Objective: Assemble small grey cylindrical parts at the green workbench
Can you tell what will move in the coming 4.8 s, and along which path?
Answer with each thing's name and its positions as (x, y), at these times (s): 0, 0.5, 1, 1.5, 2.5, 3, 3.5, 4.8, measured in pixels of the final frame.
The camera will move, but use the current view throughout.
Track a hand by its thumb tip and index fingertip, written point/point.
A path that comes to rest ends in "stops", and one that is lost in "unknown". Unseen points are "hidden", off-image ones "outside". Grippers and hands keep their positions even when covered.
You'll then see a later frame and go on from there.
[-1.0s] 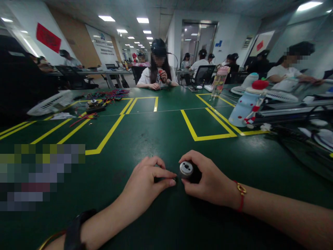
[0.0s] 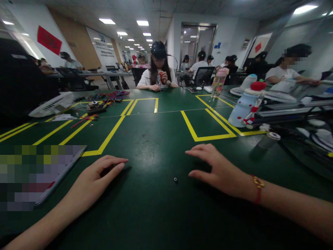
grey metal cylinder: (268, 141) (268, 141) (268, 141) (266, 141) (177, 172) (179, 172) (184, 170) (261, 141)
small dark metal nut: (175, 180) (232, 154) (276, 133) hidden hidden hidden (176, 179) hidden
left hand: (125, 164)/(129, 162) (127, 163)/(128, 165) (126, 165)/(129, 167) (127, 165)/(129, 168) (125, 168)/(128, 167) (177, 168)/(183, 165) (173, 179)/(177, 179) (126, 173)/(129, 170)
right hand: (193, 174)/(187, 153) (261, 132)/(261, 130) (277, 131)/(278, 133) (267, 138)/(277, 137) (180, 185)/(177, 171) (180, 185)/(180, 161) (186, 181)/(179, 165) (173, 189)/(171, 183)

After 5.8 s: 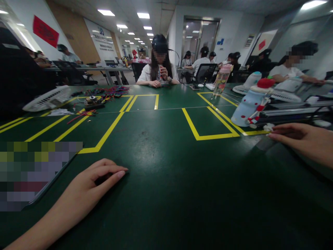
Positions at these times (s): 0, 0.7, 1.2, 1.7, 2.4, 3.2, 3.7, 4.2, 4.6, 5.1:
grey metal cylinder: (266, 142) (268, 138) (179, 176) (181, 174) (213, 150) (271, 140) stops
left hand: (125, 173)/(127, 171) (125, 175)/(127, 172) (124, 173)/(127, 172) (178, 166)/(184, 168) (151, 173)/(153, 166) (127, 173)/(130, 168) stops
right hand: (271, 132)/(274, 133) (268, 138)/(275, 131) (184, 187)/(176, 172) (182, 188)/(182, 162) (210, 157)/(209, 140) (172, 187)/(172, 184) (276, 128)/(277, 131) (278, 131)/(280, 133) (276, 132)/(278, 133) (264, 141)/(279, 132)

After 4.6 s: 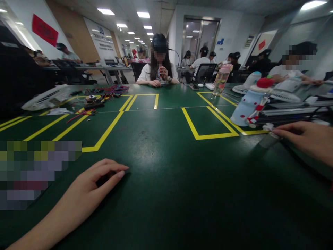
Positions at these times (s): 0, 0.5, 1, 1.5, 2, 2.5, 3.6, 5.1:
grey metal cylinder: (269, 140) (270, 140) (243, 142) (181, 173) (183, 172) (205, 150) (266, 137) (266, 137)
small dark metal nut: hidden hidden hidden hidden (173, 167) (174, 179) stops
left hand: (124, 173)/(127, 169) (125, 174)/(128, 170) (127, 174)/(129, 170) (136, 171)/(139, 166) (174, 167)/(176, 164) (159, 177)/(161, 163) (121, 169)/(124, 166) (119, 172)/(121, 169)
right hand: (275, 132)/(277, 133) (263, 141)/(278, 132) (239, 151)/(246, 135) (185, 189)/(180, 168) (185, 187)/(182, 160) (205, 159)/(206, 138) (215, 142)/(215, 141) (267, 131)/(270, 126)

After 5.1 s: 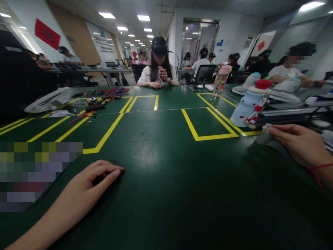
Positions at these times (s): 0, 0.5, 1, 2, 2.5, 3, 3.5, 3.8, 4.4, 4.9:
grey metal cylinder: (265, 138) (265, 138) (265, 138) (207, 156) (180, 174) (186, 172) (235, 137) (266, 135) (264, 138) (264, 138)
left hand: (120, 173)/(122, 171) (120, 173)/(122, 171) (120, 173)/(122, 171) (121, 173)/(124, 171) (150, 173)/(154, 165) (171, 175)/(174, 174) (137, 171)/(140, 162) (125, 170)/(128, 166) (126, 172)/(129, 171) (126, 171)/(129, 171)
right hand: (267, 132)/(270, 127) (272, 132)/(273, 127) (271, 133)/(271, 129) (211, 165)/(210, 146) (182, 193)/(181, 153) (186, 185)/(180, 166) (231, 143)/(232, 130) (257, 137)/(266, 125) (204, 153)/(203, 151) (267, 130)/(270, 130)

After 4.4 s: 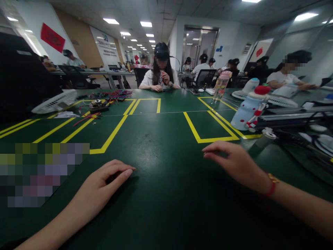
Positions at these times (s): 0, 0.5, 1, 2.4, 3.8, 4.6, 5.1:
grey metal cylinder: (265, 140) (265, 140) (265, 140) (265, 141) (186, 173) (266, 140) (264, 141)
small dark metal nut: hidden hidden hidden hidden (176, 166) (179, 183) (179, 183)
left hand: (133, 172)/(135, 171) (133, 171)/(135, 171) (133, 172)/(134, 171) (132, 175)/(133, 173) (176, 166)/(177, 167) (130, 168)/(131, 167) (133, 168)/(133, 170)
right hand: (207, 154)/(205, 153) (267, 133)/(269, 134) (264, 134)/(271, 133) (262, 142)/(272, 135) (185, 186)/(181, 164) (258, 140)/(264, 136) (178, 196)/(174, 183)

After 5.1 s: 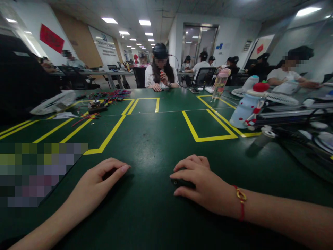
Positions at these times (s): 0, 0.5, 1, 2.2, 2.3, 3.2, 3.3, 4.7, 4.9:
grey metal cylinder: (264, 139) (264, 139) (264, 139) (263, 140) (263, 139) (179, 175) stops
left hand: (130, 168)/(130, 170) (131, 169)/(131, 173) (131, 170)/(130, 174) (130, 172)/(130, 175) (130, 172)/(130, 174) (147, 171)/(150, 166) (171, 172)/(175, 168) (124, 166)/(126, 171) (123, 166)/(126, 171)
right hand: (174, 196)/(170, 183) (266, 126)/(267, 129) (268, 130)/(272, 130) (258, 144)/(270, 132) (256, 148)/(270, 133) (179, 196)/(180, 157) (178, 193)/(180, 156) (256, 139)/(266, 125) (205, 168)/(202, 149)

